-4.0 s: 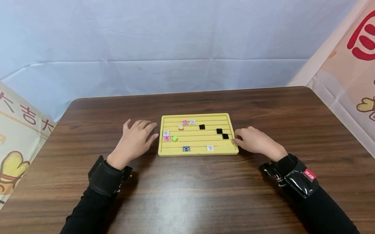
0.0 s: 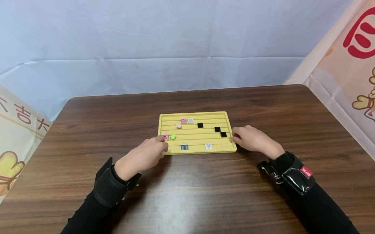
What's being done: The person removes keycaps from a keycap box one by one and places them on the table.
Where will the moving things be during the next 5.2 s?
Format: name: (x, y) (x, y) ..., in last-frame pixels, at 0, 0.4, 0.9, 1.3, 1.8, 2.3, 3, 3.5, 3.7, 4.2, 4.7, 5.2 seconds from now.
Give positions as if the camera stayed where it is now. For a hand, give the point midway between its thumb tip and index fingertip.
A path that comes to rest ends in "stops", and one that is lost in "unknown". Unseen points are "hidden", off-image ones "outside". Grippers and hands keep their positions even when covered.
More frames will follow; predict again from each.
white keycap: (163, 151) (162, 157) (162, 159) (162, 161) (162, 161) (164, 160) (163, 159) stops
left hand: (169, 154) (167, 158) (170, 161) (168, 160) (169, 159) (170, 158) (169, 156) (169, 155) (168, 155) (162, 150) (162, 146) (170, 139)

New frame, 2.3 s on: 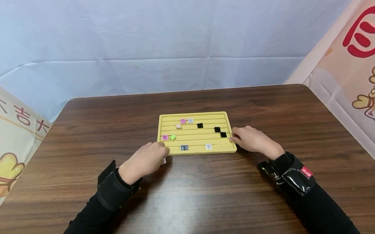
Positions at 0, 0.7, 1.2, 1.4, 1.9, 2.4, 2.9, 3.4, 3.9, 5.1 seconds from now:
left hand: (170, 159) (169, 157) (169, 155) (168, 155) (162, 151) (162, 147) (169, 140) stops

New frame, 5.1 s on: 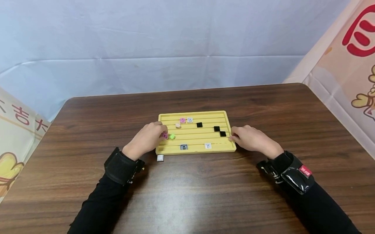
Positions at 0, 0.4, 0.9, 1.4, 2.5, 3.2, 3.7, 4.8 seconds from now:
pink keycap: (165, 136) (164, 134) (164, 140) hidden hidden (170, 154) (170, 160) (168, 158)
left hand: (170, 137) (171, 135) (168, 139) (170, 141) (173, 145) (176, 156) (176, 160) (175, 159)

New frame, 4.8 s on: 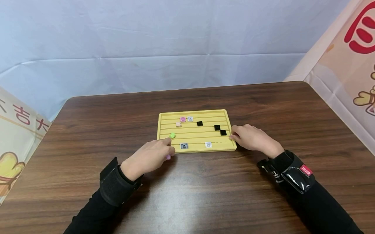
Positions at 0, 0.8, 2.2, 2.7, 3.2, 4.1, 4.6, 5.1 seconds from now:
left hand: (175, 158) (175, 157) (174, 141) (178, 136) (178, 138) (178, 136) (180, 137) (180, 143)

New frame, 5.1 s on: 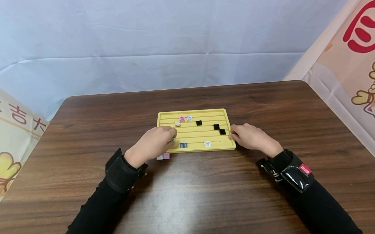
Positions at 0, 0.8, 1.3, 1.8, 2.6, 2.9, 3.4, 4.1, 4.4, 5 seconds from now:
green keycap: (173, 140) (176, 153) (176, 156) (176, 156) (176, 156) (174, 156) stops
left hand: (179, 143) (180, 156) (180, 158) (180, 157) (182, 156) (180, 156) (179, 155) (179, 154) (174, 151) (159, 142)

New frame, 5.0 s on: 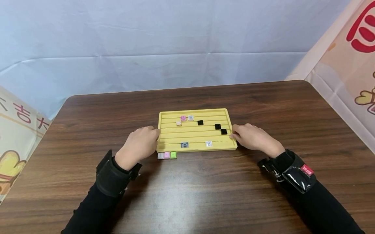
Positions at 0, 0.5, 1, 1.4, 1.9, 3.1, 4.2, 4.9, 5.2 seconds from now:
pale peach keycap: (179, 124) (179, 124) (179, 124) (179, 124) hidden hidden (185, 155) (186, 160) (185, 160)
left hand: (160, 141) (161, 138) (168, 132) (179, 125) (185, 122) (181, 126) (187, 153) (187, 160) (187, 158)

